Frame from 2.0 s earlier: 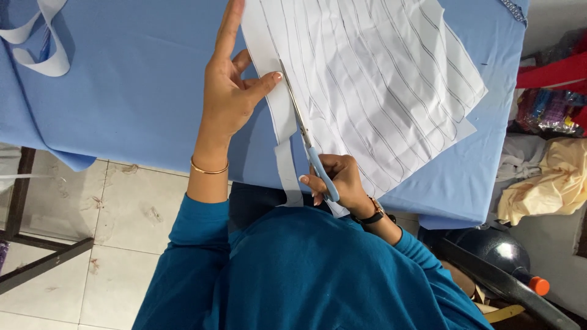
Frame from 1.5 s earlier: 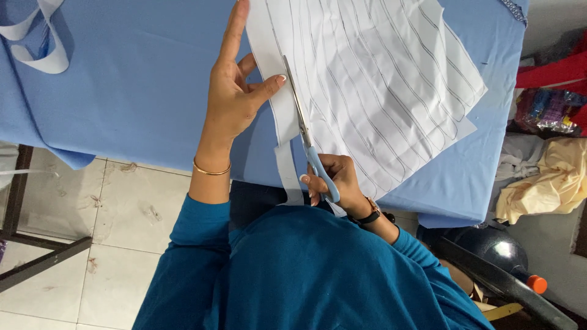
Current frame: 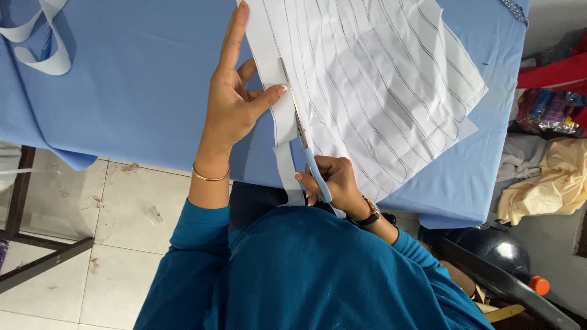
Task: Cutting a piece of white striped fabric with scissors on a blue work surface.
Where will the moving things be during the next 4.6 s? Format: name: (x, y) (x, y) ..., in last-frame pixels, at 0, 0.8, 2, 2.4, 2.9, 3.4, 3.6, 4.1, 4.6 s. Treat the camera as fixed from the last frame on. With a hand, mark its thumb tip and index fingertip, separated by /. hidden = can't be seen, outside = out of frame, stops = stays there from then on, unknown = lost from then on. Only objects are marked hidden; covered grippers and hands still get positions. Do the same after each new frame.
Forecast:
blue-handled scissors: (303, 138) (303, 134) (303, 129) stops
left hand: (286, 86)/(241, 13) (290, 92)/(248, 17) (279, 60)/(252, 2) (281, 63)/(252, 4) (283, 71)/(254, 9) (283, 75)/(255, 13) (285, 78)/(257, 15) (288, 86)/(261, 23) (289, 91)/(261, 28)

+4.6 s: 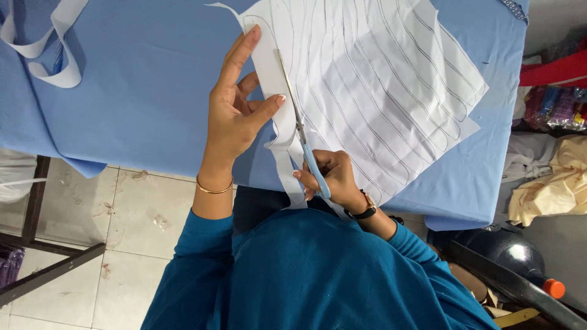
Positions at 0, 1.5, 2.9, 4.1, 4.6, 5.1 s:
blue-handled scissors: (301, 131) (306, 129) (312, 128) (313, 128) (317, 128) (320, 129)
white striped fabric: (371, 91) (372, 96) (373, 100) stops
left hand: (284, 95)/(255, 35) (285, 111)/(261, 48) (286, 128)/(268, 60) (283, 131)/(272, 67) (280, 138)/(273, 71) (276, 141)/(273, 75)
right hand: (293, 174)/(305, 179) (297, 171)/(310, 176) (305, 178)/(320, 175) (306, 172)/(321, 174) (313, 173)/(330, 175) (317, 174)/(334, 177)

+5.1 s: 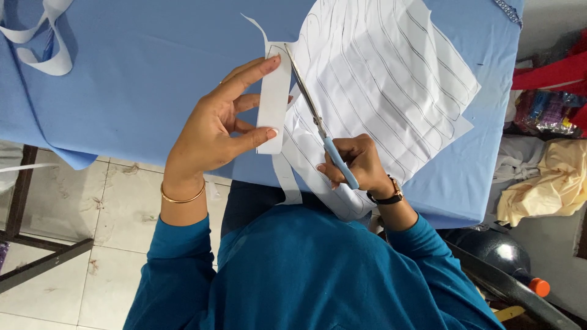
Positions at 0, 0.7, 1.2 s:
left hand: (277, 133)/(276, 66) (265, 136)/(273, 72) (258, 141)/(271, 77)
right hand: (316, 169)/(333, 172) (326, 167)/(342, 169) (333, 171)/(352, 170)

